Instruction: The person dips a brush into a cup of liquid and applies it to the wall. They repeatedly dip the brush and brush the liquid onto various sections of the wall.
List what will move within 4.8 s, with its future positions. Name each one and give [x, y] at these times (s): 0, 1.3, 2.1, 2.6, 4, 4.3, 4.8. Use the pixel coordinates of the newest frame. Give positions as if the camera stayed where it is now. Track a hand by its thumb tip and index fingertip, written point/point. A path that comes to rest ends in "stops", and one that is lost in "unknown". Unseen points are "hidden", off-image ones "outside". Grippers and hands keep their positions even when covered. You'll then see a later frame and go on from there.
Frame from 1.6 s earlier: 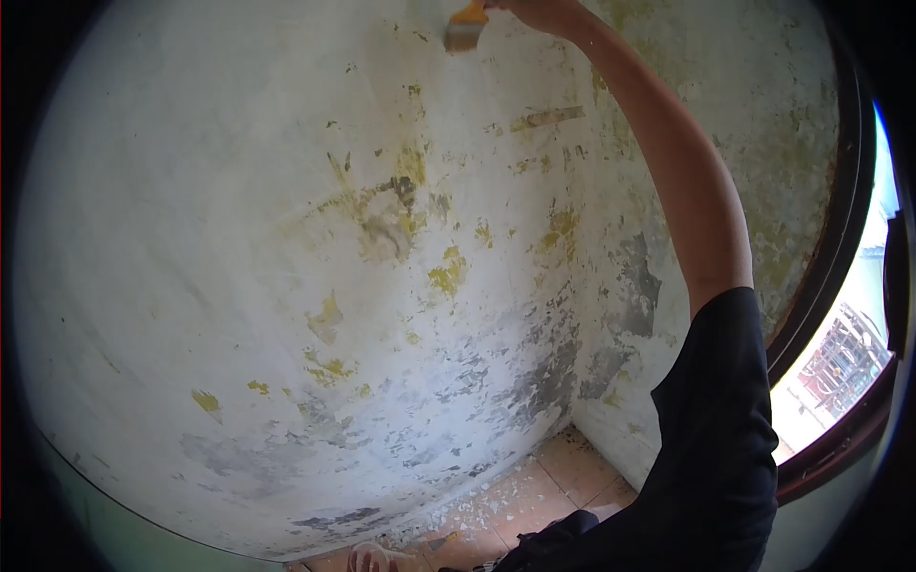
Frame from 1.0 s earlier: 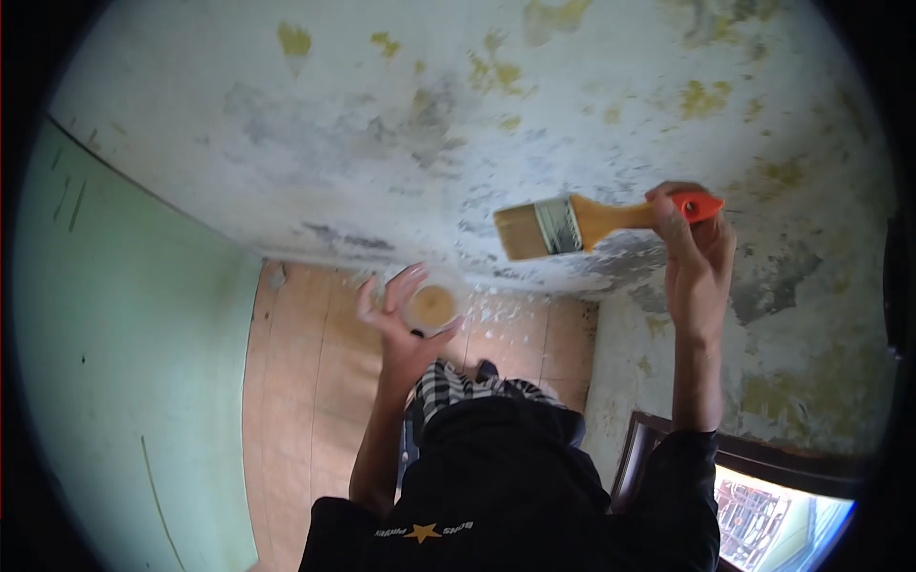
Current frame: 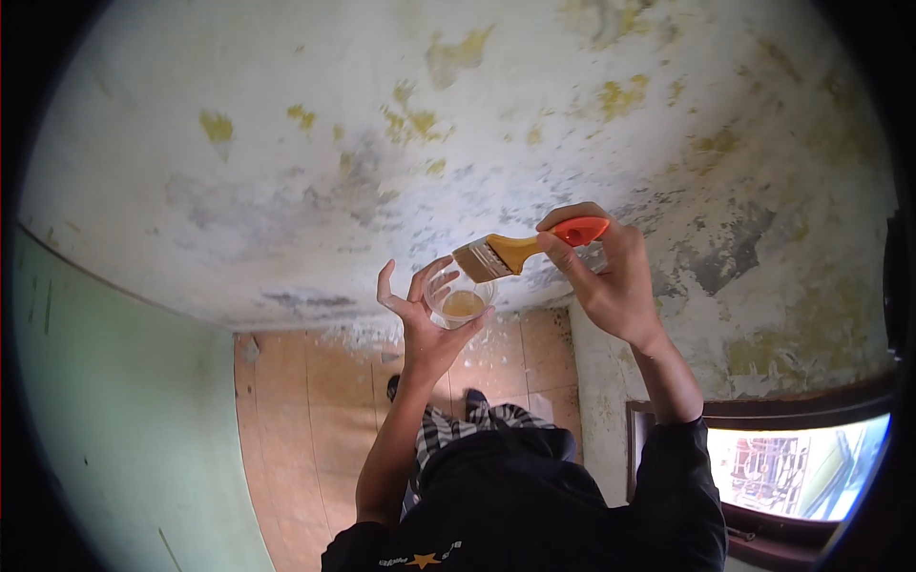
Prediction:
yellow paintbrush with red handle tip: [518, 249] [715, 29] [787, 30] hidden [495, 304] [449, 312] [482, 277]
clear plastic cup: [459, 297] [423, 284] [469, 336] [431, 361] [453, 323] [437, 320] [454, 303]
left hand: [488, 313]/[399, 259] [440, 301]/[355, 228] [483, 345]/[395, 302] [454, 357]/[376, 321] [484, 341]/[412, 296] [476, 342]/[401, 299] [480, 327]/[410, 266]
right hand: [545, 246]/[547, 237] [732, 68]/[730, 50] [791, 64]/[792, 48] unknown

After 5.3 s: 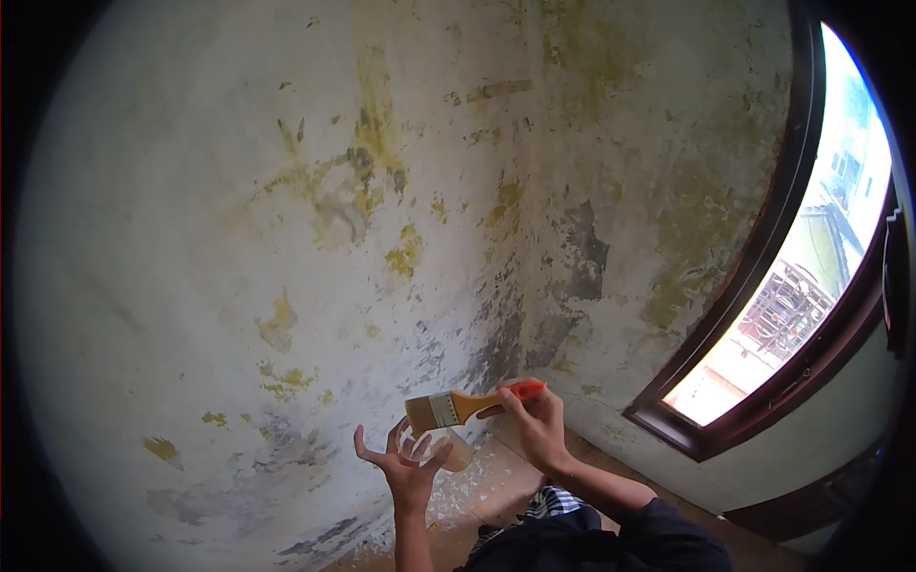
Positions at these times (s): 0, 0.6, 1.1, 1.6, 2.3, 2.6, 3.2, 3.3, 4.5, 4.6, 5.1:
yellow paintbrush with red handle tip: [469, 405] [515, 241] [506, 122] outside [537, 122] [528, 125] [505, 133] [497, 91] [616, 427] [604, 411] [450, 498]
clear plastic cup: [435, 449] [455, 360] [442, 406] [453, 426] [452, 436] [452, 441] [440, 449] [439, 453] [437, 491] [447, 494] [416, 551]
left hand: [447, 447]/[365, 424] [474, 360]/[386, 339] [459, 407]/[374, 396] [466, 429]/[383, 424] [462, 436]/[381, 435] [465, 439]/[385, 441] [454, 449]/[372, 448] [452, 453]/[370, 454] [457, 496]/[372, 492] [467, 498]/[384, 492] [443, 546]/[365, 557]
right hand: [498, 397]/[496, 394] [550, 245]/[545, 245] [540, 135]/[528, 122] [542, 5]/outside [562, 116]/[545, 112] [564, 3]/outside [533, 129]/[523, 125] [521, 90]/[511, 86] [620, 432]/[628, 432] [613, 413]/[616, 415] [471, 459]/[471, 467]

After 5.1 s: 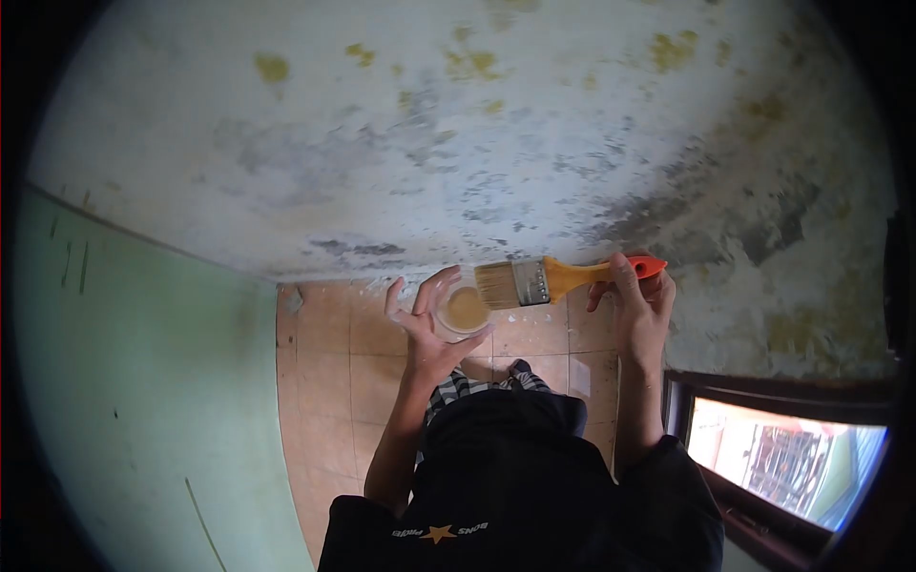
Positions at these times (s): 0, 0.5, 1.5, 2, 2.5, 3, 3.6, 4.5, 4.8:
yellow paintbrush with red handle tip: [564, 276] [215, 333] [137, 296] [108, 242] [172, 265] [82, 226] [173, 259] [180, 265] [94, 232]
clear plastic cup: [462, 307] [225, 343] [137, 312] [121, 297] [122, 312] stops
left hand: [488, 324]/[408, 274] [253, 348]/[203, 326] [148, 308]/[127, 308] [127, 298]/[112, 296] [128, 316]/[114, 307] stops
right hand: [626, 255]/[612, 264] [215, 334]/[218, 327] [138, 293]/[142, 288] [109, 251]/[113, 254] [169, 263]/[173, 269] [85, 235]/[92, 237] [171, 259]/[175, 270] [178, 266]/[182, 275] [93, 239]/[101, 240]

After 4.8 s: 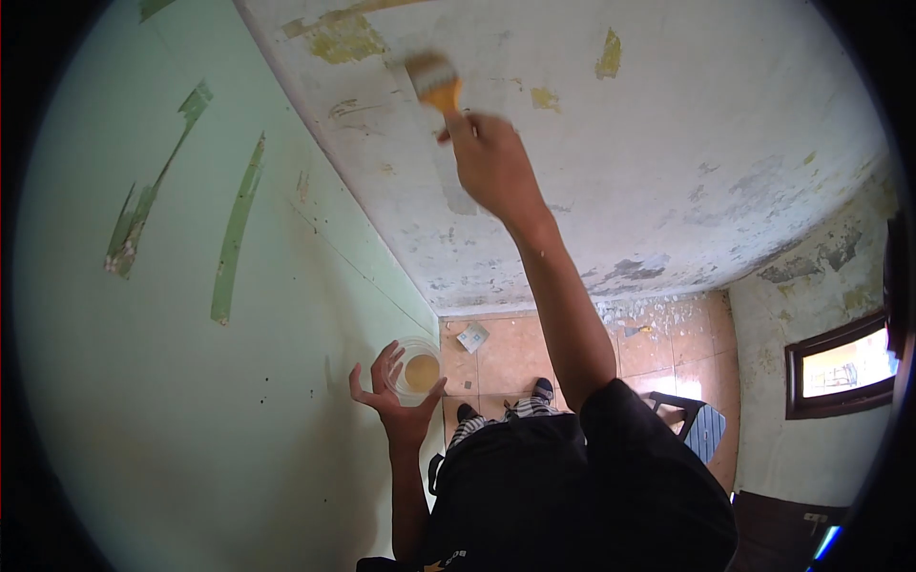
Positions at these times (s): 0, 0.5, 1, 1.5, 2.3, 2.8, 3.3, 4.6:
yellow paintbrush with red handle tip: [445, 100] [458, 204] outside [456, 238] [512, 320] [433, 377] [422, 386] [522, 322]
clear plastic cup: [417, 369] [407, 382] [407, 389] [409, 397] [413, 377] [410, 398] [418, 396] [473, 335]
left hand: [443, 379]/[363, 358] [435, 391]/[357, 369] [437, 398]/[359, 377] [437, 407]/[363, 383] [443, 387]/[372, 368] [447, 405]/[372, 389] [461, 407]/[388, 389] [498, 342]/[428, 312]
right hand: [448, 116]/[449, 141] [456, 215]/[455, 236] outside [456, 253]/[462, 276] [552, 306]/[550, 308] [440, 361]/[448, 359] [419, 386]/[431, 380] [540, 324]/[550, 329]

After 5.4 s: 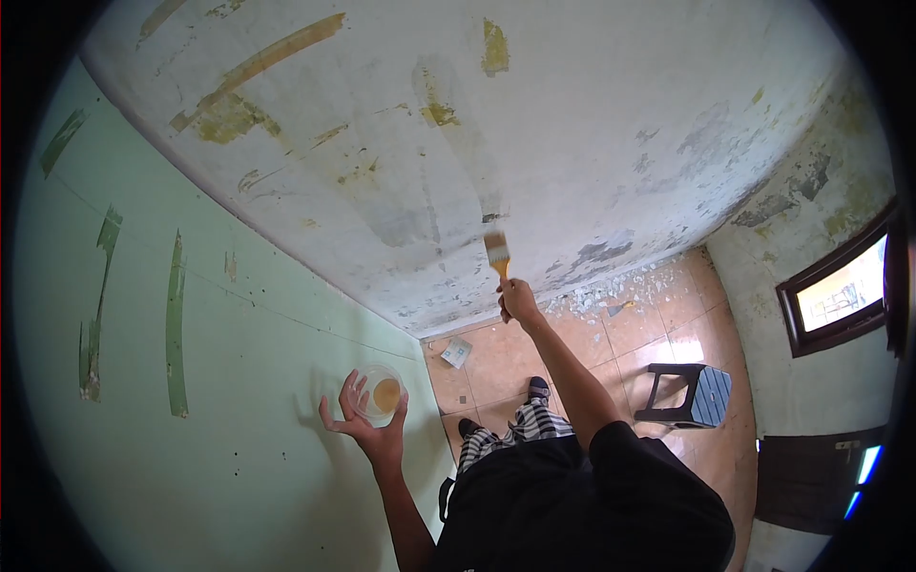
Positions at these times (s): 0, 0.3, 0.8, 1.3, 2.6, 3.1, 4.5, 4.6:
yellow paintbrush with red handle tip: [501, 269] [503, 231] [514, 160] [495, 258] [419, 66] [485, 284] [644, 308] [648, 286]
clear plastic cup: [376, 395] [383, 391] [409, 384] [420, 382] [393, 416] [394, 412] [506, 338] [529, 319]
left hand: [404, 397]/[328, 391] [410, 395]/[335, 386] [435, 390]/[359, 375] [445, 389]/[369, 372] [418, 419]/[343, 411] [422, 418]/[348, 407] [525, 345]/[455, 335] [547, 329]/[485, 314]
right hand: [502, 274]/[499, 291] [505, 238]/[504, 259] [527, 181]/[520, 205] [497, 258]/[500, 282] [435, 110]/[435, 155] [485, 285]/[487, 305] [644, 298]/[648, 305] [661, 273]/[661, 282]

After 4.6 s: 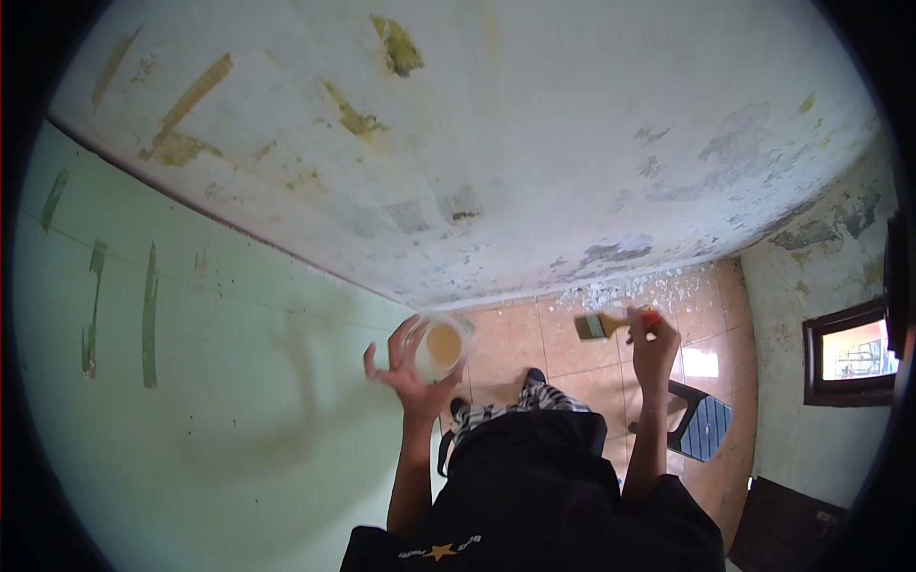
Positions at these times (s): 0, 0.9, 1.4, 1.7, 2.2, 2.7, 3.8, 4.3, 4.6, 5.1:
yellow paintbrush with red handle tip: [614, 323] [438, 349] [475, 332] [510, 282] [576, 241] [571, 108] [524, 260] [492, 90] [493, 275] [470, 173]
clear plastic cup: [437, 347] [432, 356] [427, 329] [433, 294] [412, 361] [417, 397] [381, 410] [390, 408] [384, 410] [386, 418]
left hand: [463, 358]/[382, 338] [472, 370]/[398, 344] [456, 340]/[385, 296] [461, 310]/[379, 267] [438, 366]/[354, 354] [435, 399]/[356, 397] [403, 414]/[326, 408] [408, 413]/[330, 406] [405, 417]/[329, 409] [404, 422]/[328, 415]
right hand: [632, 312]/[633, 321] [439, 352]/[449, 347] [500, 348]/[507, 344] [528, 309]/[529, 313] [579, 254]/[574, 264] [585, 150]/[573, 160] [528, 269]/[524, 286] [504, 125]/[499, 155] [494, 279]/[492, 298] [477, 191]/[471, 220]

